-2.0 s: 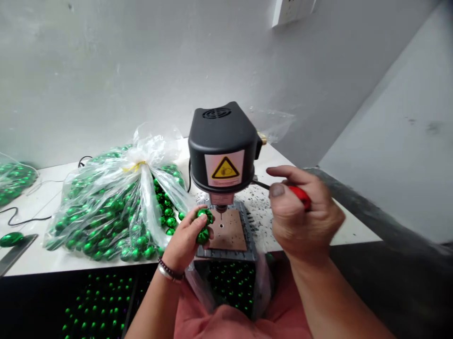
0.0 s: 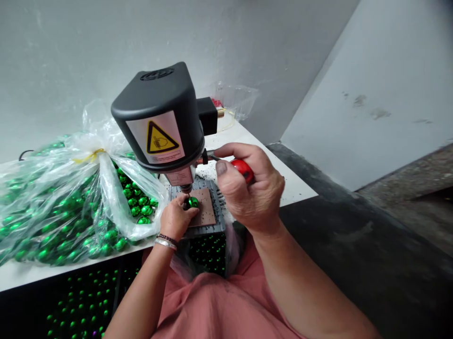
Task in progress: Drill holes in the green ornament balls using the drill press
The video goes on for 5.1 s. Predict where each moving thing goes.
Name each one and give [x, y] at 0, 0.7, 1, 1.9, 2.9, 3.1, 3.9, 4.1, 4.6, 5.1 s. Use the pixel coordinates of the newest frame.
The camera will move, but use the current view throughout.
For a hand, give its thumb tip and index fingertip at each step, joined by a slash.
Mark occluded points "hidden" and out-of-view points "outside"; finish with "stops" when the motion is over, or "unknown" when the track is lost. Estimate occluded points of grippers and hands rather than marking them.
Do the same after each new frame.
drill press feed lever with red knob: [236, 168] [235, 171] [235, 172] [233, 187] [234, 165] [236, 165] [234, 167] stops
green ornament ball: [193, 203] [192, 203] [190, 203] [192, 204] [190, 207] [196, 236] hidden hidden hidden hidden
green ornament ball: hidden hidden hidden hidden hidden hidden [181, 210] [184, 207] [191, 204] [189, 203]
left hand: [196, 208]/[191, 199] [194, 207]/[189, 196] [192, 206]/[190, 198] [195, 208]/[190, 198] [193, 214]/[187, 204] [198, 247]/[198, 230] [189, 213]/[182, 204] [190, 212]/[182, 201] [196, 209]/[190, 196] [194, 206]/[191, 197]
right hand: [220, 163]/[214, 154] [220, 168]/[215, 158] [219, 169]/[214, 157] [222, 184]/[215, 177] [221, 156]/[212, 152] [218, 158]/[212, 150] [218, 162]/[212, 151] stops

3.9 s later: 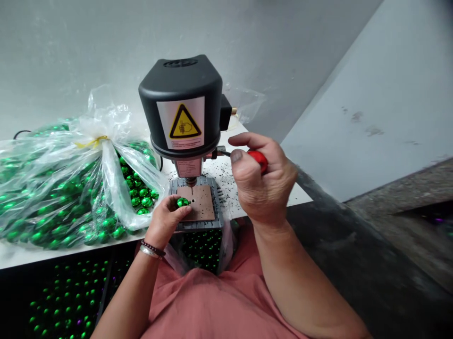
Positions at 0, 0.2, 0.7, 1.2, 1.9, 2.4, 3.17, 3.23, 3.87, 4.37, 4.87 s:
drill press feed lever with red knob: [251, 159] [252, 160] [252, 161] [250, 162] [246, 177] [242, 185] [252, 156] [252, 156] [251, 158] [250, 159] [250, 162]
green ornament ball: [183, 202] [186, 200] [192, 198] [191, 197] [194, 198] [194, 198] [191, 222] [190, 228] hidden hidden hidden
green ornament ball: hidden hidden hidden hidden hidden hidden hidden hidden hidden [153, 192] [185, 203]
left hand: [192, 206]/[184, 198] [192, 205]/[184, 194] [197, 203]/[192, 190] [196, 200]/[193, 191] [198, 202]/[194, 191] [197, 202]/[193, 192] [195, 229]/[196, 213] [192, 232]/[193, 213] [158, 198]/[158, 191] [147, 191]/[157, 185] [187, 206]/[181, 197]
right hand: [236, 153]/[230, 143] [235, 154]/[230, 143] [235, 155]/[230, 142] [235, 156]/[230, 145] [233, 174]/[226, 168] [231, 183]/[225, 175] [237, 143]/[230, 139] [237, 144]/[230, 139] [237, 147]/[233, 138] [236, 151]/[232, 141] [234, 157]/[231, 147]

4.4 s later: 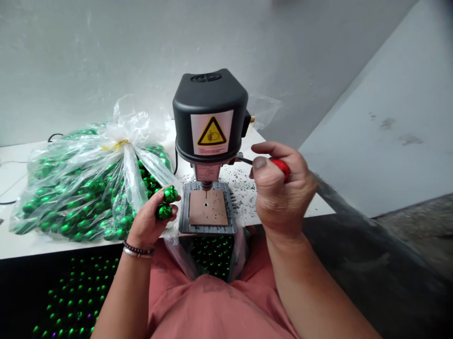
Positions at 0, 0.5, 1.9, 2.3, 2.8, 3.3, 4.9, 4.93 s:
drill press feed lever with red knob: [273, 167] [273, 169] [266, 185] [263, 189] [261, 191] [252, 135] stops
green ornament ball: [170, 194] [198, 206] [207, 201] [207, 202] [207, 201] [212, 244] hidden hidden
green ornament ball: [164, 212] hidden hidden hidden hidden hidden [202, 199] [202, 199]
left hand: [165, 192]/[173, 187] [201, 210]/[195, 200] [211, 207]/[209, 199] [211, 207]/[209, 199] [210, 207]/[208, 200] [211, 219]/[208, 212] [207, 201]/[201, 196] [208, 202]/[202, 196]
right hand: [258, 158]/[253, 148] [257, 163]/[252, 154] [256, 181]/[247, 175] [253, 188]/[245, 179] [254, 190]/[244, 182] [266, 80]/[252, 115] [262, 82]/[249, 109] [262, 82]/[249, 109]

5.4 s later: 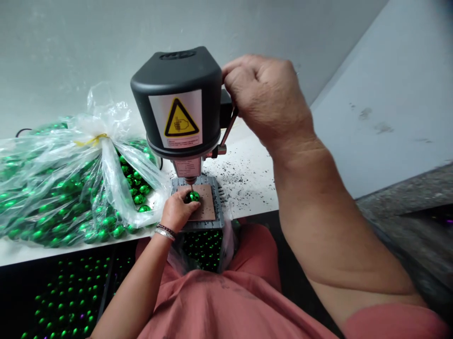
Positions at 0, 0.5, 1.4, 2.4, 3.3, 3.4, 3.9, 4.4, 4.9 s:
drill press feed lever with red knob: [231, 121] [232, 137] [233, 174] [228, 124] [227, 128] [227, 127] [228, 126] [227, 130] [229, 131]
green ornament ball: [194, 197] [194, 198] [194, 198] [187, 254] hidden hidden hidden hidden hidden
green ornament ball: hidden hidden hidden hidden [142, 190] [142, 190] [180, 200] [175, 198] [187, 198]
green ornament ball: hidden hidden hidden hidden [140, 207] [140, 208] [157, 212] [174, 216] hidden
left hand: [198, 203]/[194, 191] [197, 203]/[193, 191] [198, 203]/[194, 191] [190, 236]/[189, 215] [143, 191]/[144, 182] [143, 194]/[143, 182] [183, 204]/[182, 195] [180, 199]/[178, 189] [192, 201]/[189, 193]
right hand: [230, 73]/[217, 93] [243, 90]/[222, 101] [238, 185]/[229, 160] [235, 72]/[220, 90] [233, 61]/[229, 93] [234, 59]/[230, 93] [234, 57]/[228, 92] [235, 54]/[230, 92] [239, 54]/[234, 92]

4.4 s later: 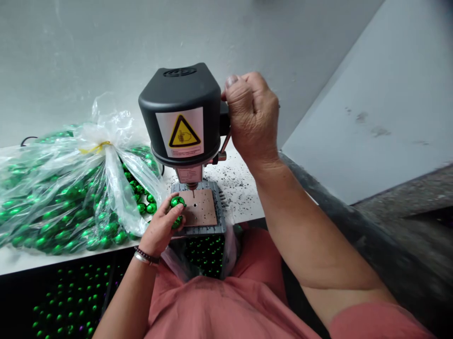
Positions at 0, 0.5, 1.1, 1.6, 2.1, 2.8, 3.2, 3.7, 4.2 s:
drill press feed lever with red knob: [227, 138] [229, 139] [229, 139] [228, 140] [230, 140] [230, 136] [232, 167] [232, 175] [229, 182]
green ornament ball: [178, 203] [189, 203] [194, 205] [192, 202] [189, 199] [195, 202] stops
left hand: [182, 205]/[180, 194] [194, 206]/[191, 198] [198, 210]/[193, 197] [195, 205]/[191, 196] [192, 202]/[192, 195] [199, 206]/[194, 196] stops
right hand: [233, 73]/[229, 105] [237, 73]/[233, 105] [236, 74]/[230, 104] [234, 78]/[229, 104] [234, 78]/[233, 104] [236, 77]/[223, 102] [238, 172]/[234, 166] [234, 193]/[232, 187] [235, 201]/[230, 195]

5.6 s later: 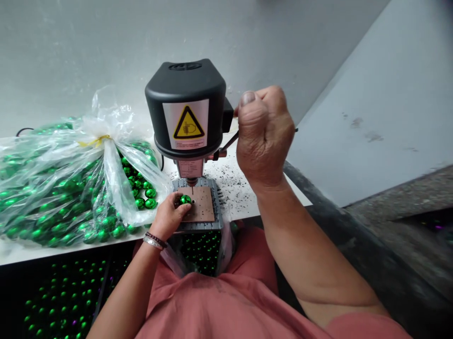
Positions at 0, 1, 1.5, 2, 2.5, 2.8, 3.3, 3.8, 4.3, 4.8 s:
drill press feed lever with red knob: [234, 137] [235, 120] [233, 146] [233, 168] [231, 175] [231, 164] [229, 140] [230, 138] [231, 138] [233, 140]
green ornament ball: [185, 201] [194, 197] [194, 198] [194, 198] [194, 199] [194, 199] [193, 250] hidden hidden hidden
green ornament ball: hidden hidden hidden hidden hidden hidden hidden hidden [152, 195] [185, 200]
left hand: [188, 205]/[185, 196] [197, 203]/[195, 194] [196, 204]/[192, 192] [196, 204]/[192, 191] [197, 204]/[192, 192] [197, 205]/[194, 194] [183, 228]/[184, 209] [153, 195]/[155, 188] [150, 200]/[155, 191] [187, 205]/[183, 195]
right hand: [251, 92]/[242, 117] [232, 46]/[225, 105] [243, 109]/[230, 119] [236, 174]/[232, 153] [234, 188]/[227, 172] [239, 165]/[232, 147] [244, 90]/[227, 100] [246, 89]/[228, 100] [247, 89]/[229, 100] [247, 89]/[231, 105]

